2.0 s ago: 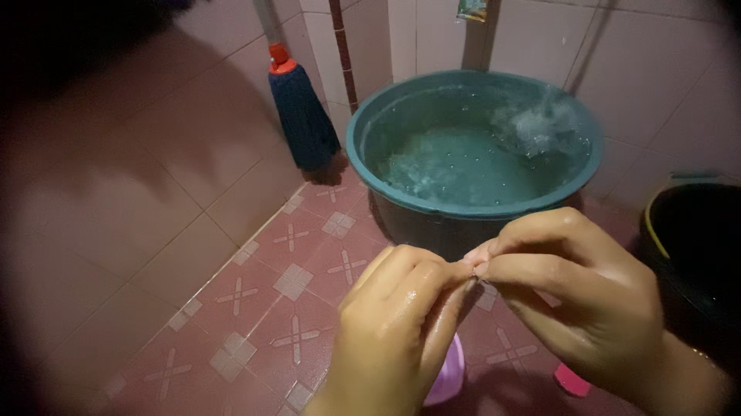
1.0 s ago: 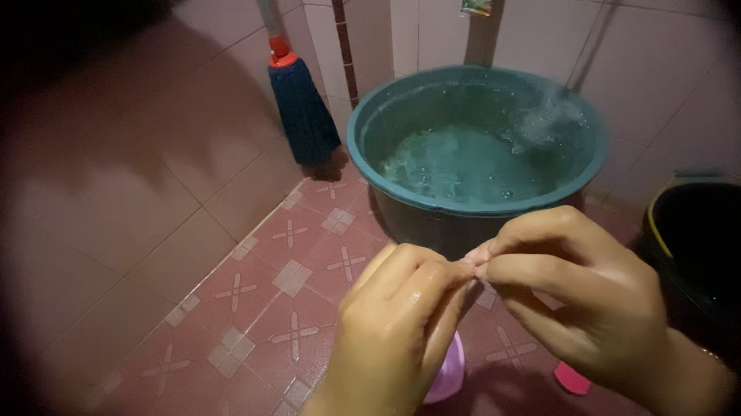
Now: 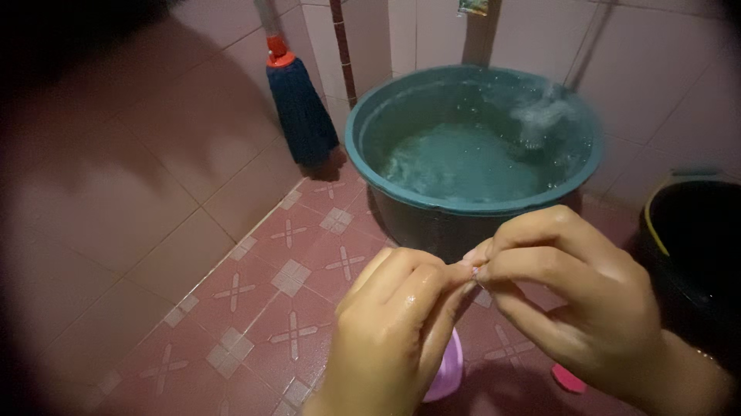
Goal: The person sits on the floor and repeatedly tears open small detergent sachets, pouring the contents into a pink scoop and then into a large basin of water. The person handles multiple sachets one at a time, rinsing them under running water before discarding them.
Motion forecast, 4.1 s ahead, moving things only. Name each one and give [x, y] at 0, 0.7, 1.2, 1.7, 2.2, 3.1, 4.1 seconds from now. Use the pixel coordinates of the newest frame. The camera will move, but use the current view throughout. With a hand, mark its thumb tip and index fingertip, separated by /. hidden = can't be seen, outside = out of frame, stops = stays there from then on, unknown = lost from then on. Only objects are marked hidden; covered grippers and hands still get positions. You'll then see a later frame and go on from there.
colorful detergent sachet: [475, 277] [476, 282] [474, 293] [481, 281] [472, 249] [456, 264] [476, 276]
left hand: [474, 289]/[462, 274] [472, 292]/[464, 275] [465, 298]/[465, 277] [470, 296]/[466, 278] [460, 290]/[455, 272] [437, 284]/[431, 273] [462, 291]/[448, 285]
right hand: [486, 288]/[484, 269] [486, 288]/[481, 269] [479, 297]/[477, 275] [481, 292]/[490, 273] [483, 307]/[480, 289] [487, 279]/[488, 264] [484, 302]/[481, 281]

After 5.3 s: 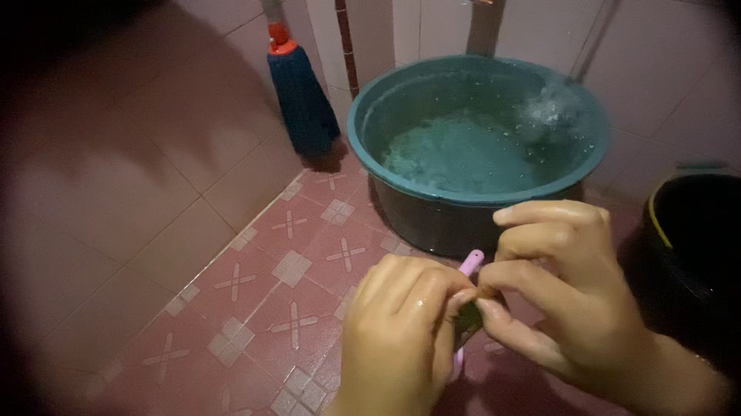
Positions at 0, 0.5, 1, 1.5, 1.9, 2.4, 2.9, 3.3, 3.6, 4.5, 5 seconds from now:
colorful detergent sachet: [467, 319] [465, 313] [496, 279] [526, 261] [557, 167] [563, 104] [550, 93] [546, 93] stops
left hand: [468, 294]/[460, 290] [452, 293]/[450, 289] [474, 287]/[467, 285] [520, 264]/[509, 257] [540, 165]/[536, 163] [563, 71]/[558, 72] [553, 63]/[549, 65] [547, 64]/[543, 66] [542, 66]/[538, 67] stops
right hand: [479, 308]/[486, 284] [489, 304]/[498, 268] [507, 292]/[509, 274] [545, 274]/[542, 264] [572, 176]/[579, 174] [579, 72]/[581, 74] [565, 62]/[568, 65] [560, 63]/[565, 69] [554, 63]/[560, 68] [557, 61]/[561, 66] [558, 60]/[558, 63]

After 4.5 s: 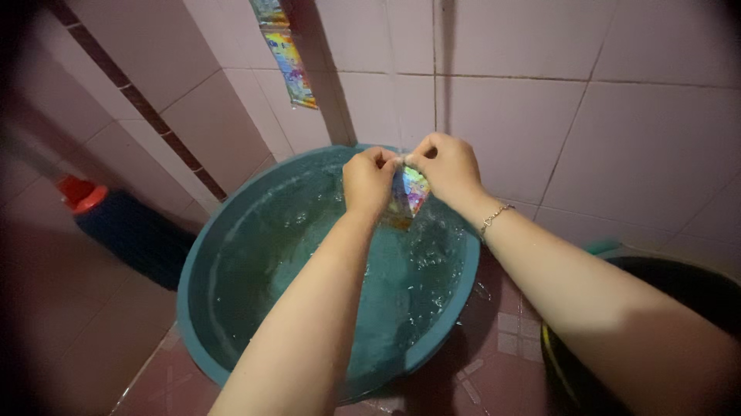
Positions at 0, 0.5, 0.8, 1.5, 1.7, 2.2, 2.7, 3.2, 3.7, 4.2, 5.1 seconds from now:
colorful detergent sachet: [406, 194] [408, 189] [408, 188] [408, 188] [407, 186] [411, 186] [398, 184] [298, 381] outside outside outside
left hand: [397, 160]/[394, 160] [396, 158]/[393, 157] [393, 156]/[389, 160] [394, 156]/[390, 157] [396, 156]/[390, 157] [398, 156]/[392, 156] [388, 159]/[384, 159] [304, 405]/[318, 390] outside outside outside
right hand: [410, 157]/[417, 159] [412, 153]/[414, 154] [412, 153]/[415, 154] [411, 155]/[412, 157] [412, 156]/[414, 157] [411, 156]/[413, 156] [416, 163]/[416, 161] [295, 347]/[295, 345] outside outside outside

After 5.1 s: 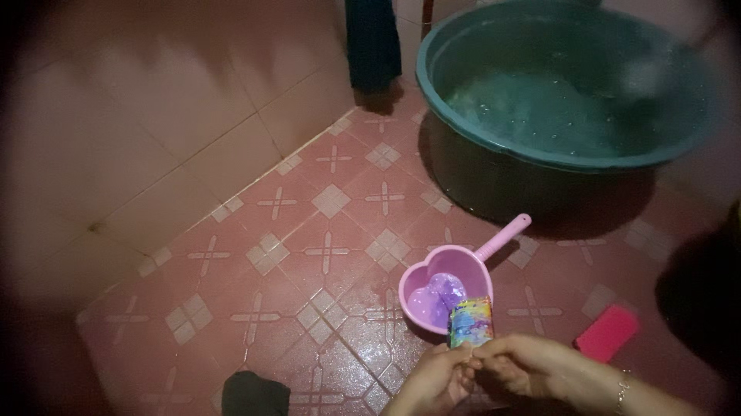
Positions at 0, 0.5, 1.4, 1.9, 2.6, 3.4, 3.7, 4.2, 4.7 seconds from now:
left hand: [466, 345]/[475, 346] [457, 345]/[466, 353] [459, 339]/[462, 356] [456, 335]/[458, 347] [458, 339]/[455, 347] [457, 330]/[457, 338] [455, 327]/[456, 335] [455, 327]/[453, 335] [450, 329]/[460, 337]
right hand: [476, 352]/[494, 361] [478, 339]/[502, 365] [471, 335]/[501, 348] [469, 334]/[507, 350] [477, 332]/[497, 347] [472, 327]/[503, 345] [471, 324]/[498, 344] [477, 318]/[498, 342] [479, 328]/[510, 342]

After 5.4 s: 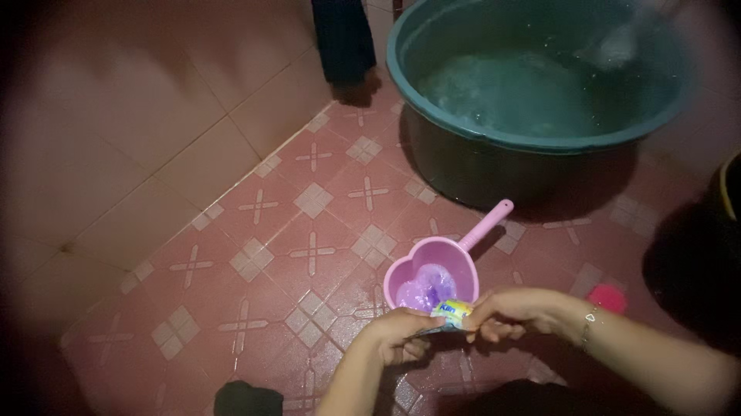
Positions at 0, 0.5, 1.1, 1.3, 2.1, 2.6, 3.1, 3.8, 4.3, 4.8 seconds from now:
colorful detergent sachet: [446, 318] [449, 325] [446, 319] [458, 330] [485, 354] [277, 339] outside hidden hidden hidden
left hand: [441, 321]/[444, 327] [441, 323]/[443, 328] [441, 322]/[445, 330] [445, 327]/[451, 330] [459, 332]/[459, 336] [249, 344]/[261, 338] outside [334, 142]/[331, 110] [454, 20]/[464, 1] outside
right hand: [471, 327]/[476, 336] [461, 330]/[473, 339] [455, 314]/[468, 326] [450, 316]/[464, 336] [465, 317]/[465, 328] [367, 263]/[388, 269] outside/[196, 403] outside outside outside

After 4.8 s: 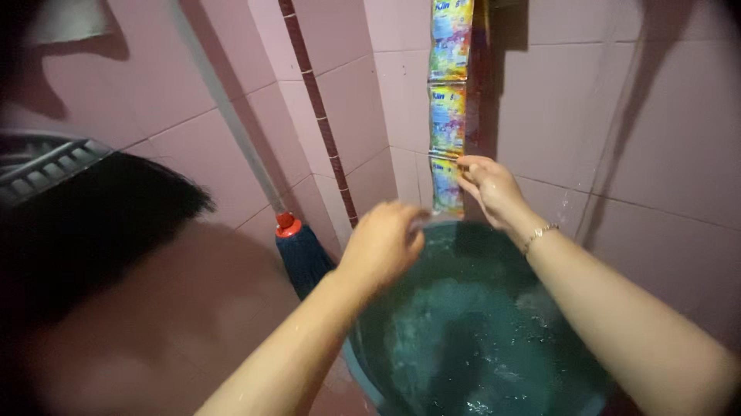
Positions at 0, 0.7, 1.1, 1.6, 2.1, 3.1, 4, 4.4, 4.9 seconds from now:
colorful detergent sachet: [447, 187] [517, 249] [523, 237] [513, 244] [512, 267] [506, 310] [475, 358] outside outside
strip of colorful detergent sachets: [449, 69] [461, 62] [469, 59] [455, 61] [481, 87] [471, 99] [425, 104] [457, 132] [457, 132]
left hand: [418, 236]/[424, 218] [497, 176]/[500, 172] [492, 184]/[507, 179] [456, 174]/[464, 170] [446, 179]/[405, 150] [456, 180]/[455, 189] [420, 168]/[428, 183] [401, 208]/[422, 221] outside
right hand: [472, 165]/[460, 161] [490, 184]/[489, 172] [499, 186]/[482, 165] [483, 189]/[469, 184] [477, 192]/[469, 192] [467, 202]/[471, 207] [489, 268]/[484, 270] [483, 312]/[469, 319] outside

